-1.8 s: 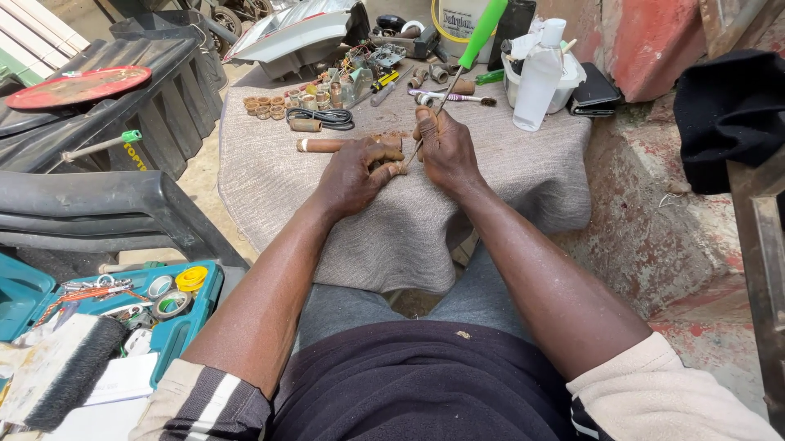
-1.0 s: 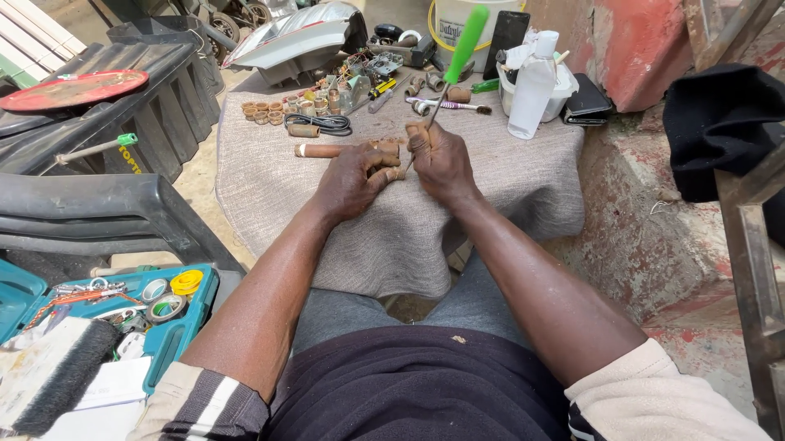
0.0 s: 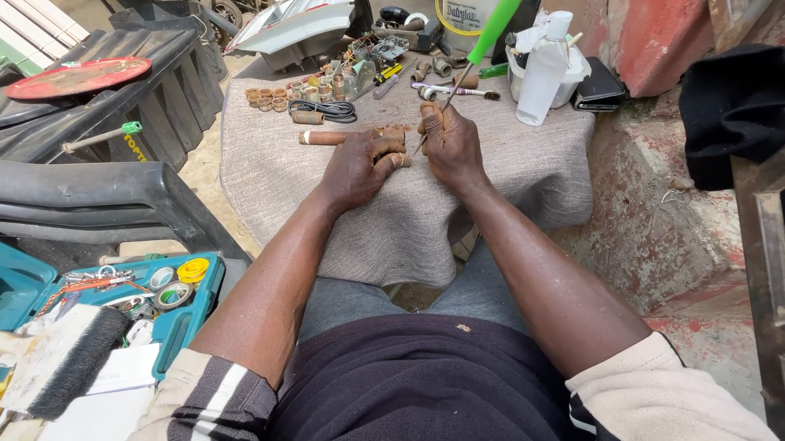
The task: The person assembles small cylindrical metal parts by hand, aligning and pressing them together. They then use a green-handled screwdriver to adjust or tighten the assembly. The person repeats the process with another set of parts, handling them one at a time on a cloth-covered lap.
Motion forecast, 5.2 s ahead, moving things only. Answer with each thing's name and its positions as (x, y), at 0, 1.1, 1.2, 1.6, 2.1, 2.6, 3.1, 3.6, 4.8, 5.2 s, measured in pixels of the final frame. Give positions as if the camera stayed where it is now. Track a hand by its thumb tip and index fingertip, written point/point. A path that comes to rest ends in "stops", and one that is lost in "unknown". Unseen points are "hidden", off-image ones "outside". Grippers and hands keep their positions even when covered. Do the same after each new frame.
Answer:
green-handled screwdriver: (472, 62) (476, 60) (477, 61) (476, 61) (478, 63) (478, 66) (479, 66) (480, 67) (497, 80) (466, 80)
left hand: (399, 153)/(406, 150) (395, 149)/(405, 139) (394, 148)/(404, 138) (399, 152)/(407, 142) (391, 168)/(395, 147) (390, 158)/(400, 141) (388, 150)/(402, 131) (391, 154)/(399, 135) (395, 161)/(396, 141) (392, 159)/(395, 149)
right hand: (428, 99)/(420, 128) (435, 95)/(424, 130) (433, 96)/(424, 131) (428, 98)/(422, 129) (426, 98)/(421, 129) (424, 99)/(421, 129) (424, 99)/(422, 128) (425, 99)/(421, 129) (437, 98)/(421, 121) (416, 109)/(412, 134)

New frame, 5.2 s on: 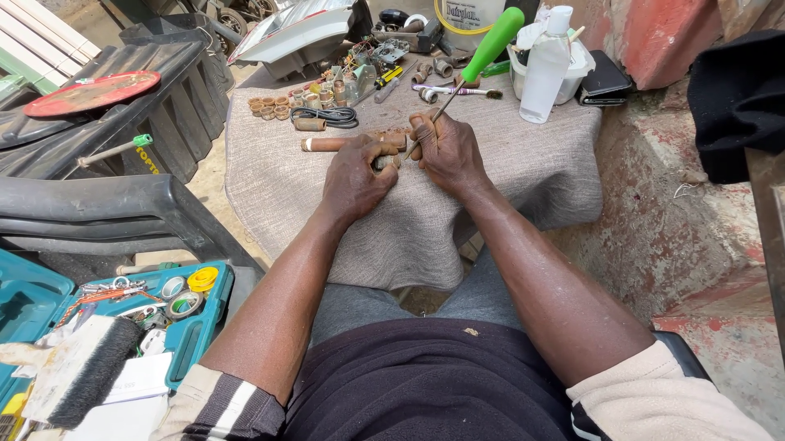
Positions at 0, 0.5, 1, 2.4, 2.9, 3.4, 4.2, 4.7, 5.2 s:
green-handled screwdriver: (465, 81) (458, 89) (421, 90) (469, 79) (459, 82) (446, 81) (441, 89) (472, 71) (458, 77)
right hand: (415, 112)/(412, 137) (410, 115)/(411, 139) (392, 129)/(402, 148) (419, 107)/(415, 133) (414, 109)/(412, 134) (405, 115)/(409, 140) (401, 120)/(409, 138) (422, 106)/(416, 135) (411, 113)/(411, 140)

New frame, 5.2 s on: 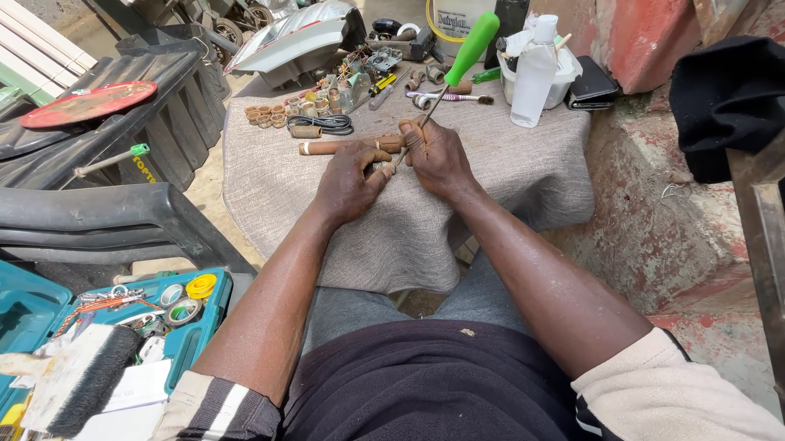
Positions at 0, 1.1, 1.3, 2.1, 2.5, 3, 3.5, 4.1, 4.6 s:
green-handled screwdriver: (449, 83) (422, 94) (405, 99) (483, 74) (489, 79) (484, 78) (472, 78) (451, 84) (452, 81)
right hand: (404, 119)/(404, 145) (387, 132)/(396, 148) (381, 137)/(392, 154) (430, 107)/(419, 131) (434, 104)/(420, 130) (431, 104)/(417, 132) (422, 107)/(412, 134) (407, 118)/(404, 145) (408, 119)/(403, 146)

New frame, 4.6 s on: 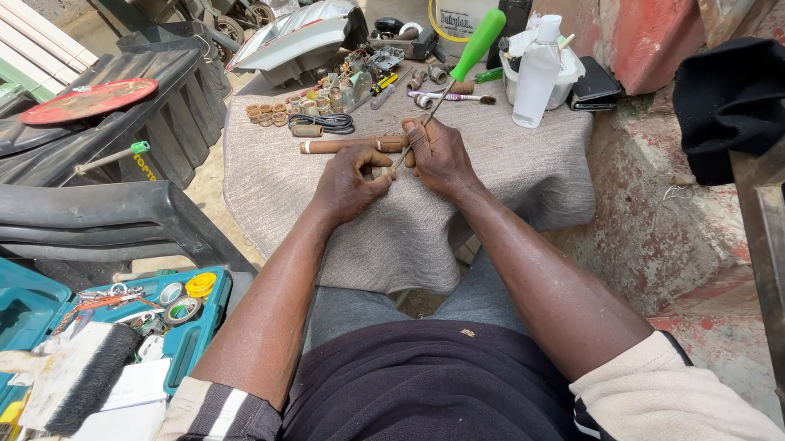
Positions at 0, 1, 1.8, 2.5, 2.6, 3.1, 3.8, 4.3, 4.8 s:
green-handled screwdriver: (454, 80) (413, 84) (409, 84) (450, 72) (446, 74) (443, 78) (430, 76) (443, 80) (429, 81)
right hand: (409, 118)/(404, 145) (386, 128)/(391, 150) (384, 129)/(392, 151) (409, 113)/(404, 140) (408, 114)/(402, 142) (403, 119)/(402, 143) (400, 122)/(402, 148) (403, 121)/(404, 145) (394, 126)/(399, 144)

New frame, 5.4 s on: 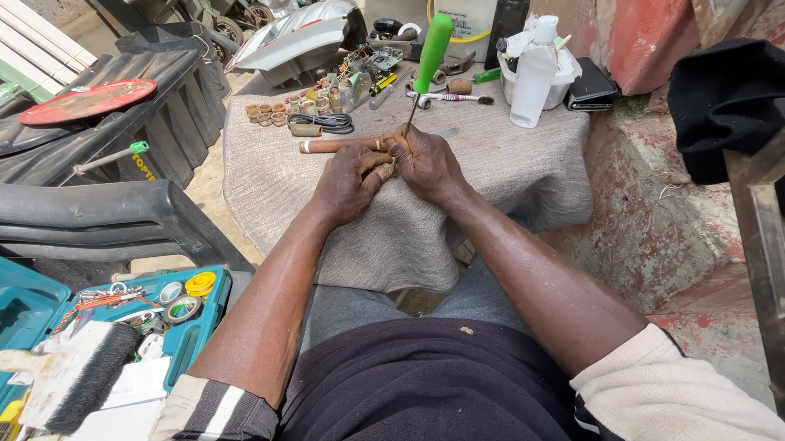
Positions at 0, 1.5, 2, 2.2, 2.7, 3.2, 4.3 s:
green-handled screwdriver: (420, 91) (448, 75) (451, 74) (449, 73) (434, 69) (470, 72) (436, 76)
right hand: (388, 131)/(393, 148) (411, 115)/(407, 142) (413, 112)/(407, 141) (414, 111)/(408, 140) (405, 117)/(406, 141) (422, 111)/(413, 138) (403, 119)/(405, 140)

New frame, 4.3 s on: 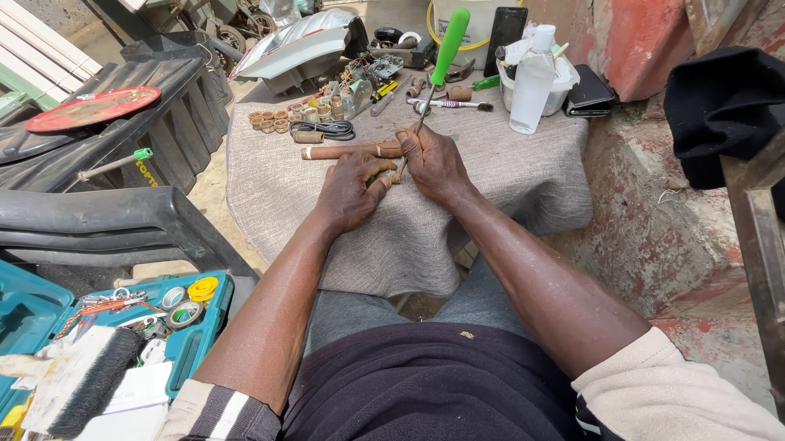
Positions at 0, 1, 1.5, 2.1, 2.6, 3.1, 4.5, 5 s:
green-handled screwdriver: (435, 83) (404, 119) (446, 87) (429, 97) (438, 112) (453, 94) (435, 129) (436, 126)
small cylindrical metal fitting: (390, 176) (388, 175) (390, 175) (392, 172) (394, 169) (392, 172) (377, 154) (409, 147)
left hand: (390, 178)/(396, 170) (392, 174)/(391, 176) (392, 175)/(395, 174) (391, 175)/(394, 173) (394, 168)/(391, 174) (394, 166)/(392, 175) (375, 159)/(373, 150) (394, 147)/(398, 148)
right hand: (403, 126)/(405, 146) (385, 143)/(394, 163) (406, 123)/(406, 148) (398, 136)/(403, 155) (402, 143)/(407, 156) (411, 131)/(411, 152) (438, 143)/(446, 142) (413, 160)/(420, 144)

